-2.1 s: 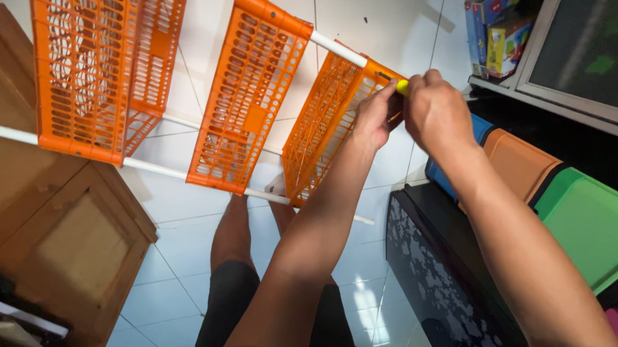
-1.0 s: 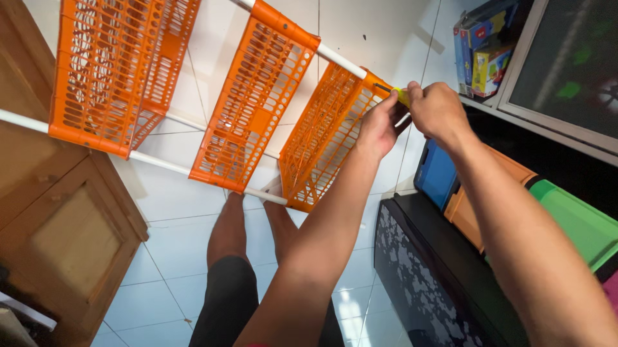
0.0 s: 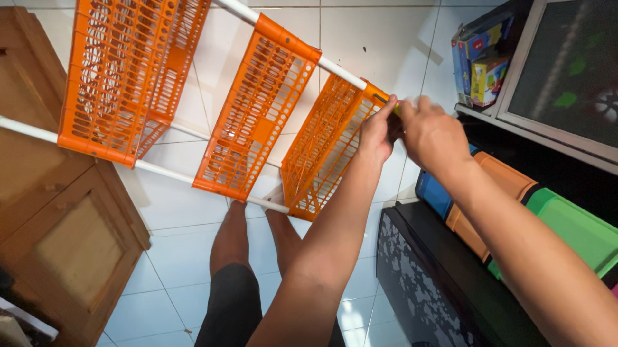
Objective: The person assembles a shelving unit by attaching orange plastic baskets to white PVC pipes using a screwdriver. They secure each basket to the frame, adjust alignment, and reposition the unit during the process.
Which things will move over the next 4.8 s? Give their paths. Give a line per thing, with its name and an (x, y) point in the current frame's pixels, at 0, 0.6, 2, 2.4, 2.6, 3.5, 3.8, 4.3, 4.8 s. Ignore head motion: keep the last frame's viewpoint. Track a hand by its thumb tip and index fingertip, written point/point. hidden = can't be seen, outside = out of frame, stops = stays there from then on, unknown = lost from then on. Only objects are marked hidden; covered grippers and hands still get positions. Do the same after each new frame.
yellow-handled screwdriver: (394, 106) (399, 99) (397, 101) (395, 100) (397, 101) (402, 93) (398, 95) (385, 93) (384, 94)
left hand: (394, 95)/(402, 100) (392, 102)/(401, 99) (388, 100)/(398, 105) (387, 98)/(397, 100) (390, 101)/(401, 99) (390, 97)/(400, 98) (392, 97)/(398, 98) (386, 93)/(391, 93) (388, 94)/(394, 95)
right hand: (403, 132)/(413, 116) (402, 107)/(421, 106) (402, 97)/(419, 117) (404, 108)/(412, 103) (396, 104)/(416, 117) (414, 85)/(418, 99) (410, 110)/(417, 104) (399, 106)/(402, 99) (400, 103)/(407, 98)

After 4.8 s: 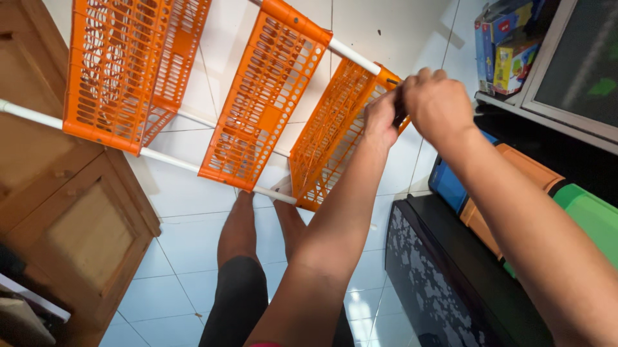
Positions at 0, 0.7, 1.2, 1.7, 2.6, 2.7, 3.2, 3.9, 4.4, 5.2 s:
orange basket rack with white pipes: (253, 102) (259, 102) (267, 100) (266, 94) (402, 47) (350, 61) (240, 128) (101, 258) (182, 280) (182, 280)
yellow-handled screwdriver: (396, 84) (410, 88) (416, 157) (418, 151) (298, 284) (261, 277) (211, 282) outside outside outside
left hand: (401, 84)/(407, 84) (398, 104)/(403, 90) (336, 169)/(324, 146) (339, 176)/(332, 156) (351, 172)/(354, 145) (333, 170)/(342, 147) (261, 223)/(265, 203) outside/(77, 343) outside/(66, 342) outside
right hand: (413, 94)/(421, 89) (412, 92)/(425, 97) (406, 152)/(412, 153) (405, 147)/(409, 147) (305, 285)/(303, 275) (278, 276)/(266, 266) (219, 283)/(207, 277) outside outside outside

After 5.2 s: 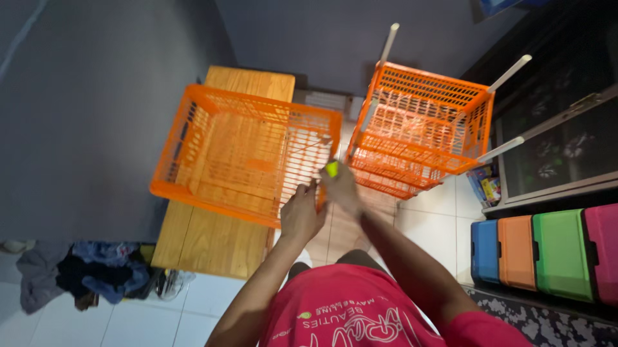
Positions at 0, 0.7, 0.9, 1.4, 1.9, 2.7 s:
yellow-handled screwdriver: (332, 169) (591, 89) (612, 73) (574, 63) (572, 61) (581, 84)
single orange plastic basket: (249, 156) (462, 89) (479, 60) (461, 45) (458, 42) (473, 58)
left hand: (324, 205)/(313, 184) (335, 108)/(336, 101) (363, 63)/(366, 54) (368, 50)/(370, 51) (365, 51)/(367, 50) (370, 77)/(368, 76)
right hand: (322, 171)/(326, 172) (568, 85)/(556, 92) (584, 72)/(572, 77) (551, 68)/(549, 59) (549, 66)/(548, 55) (557, 82)/(559, 78)

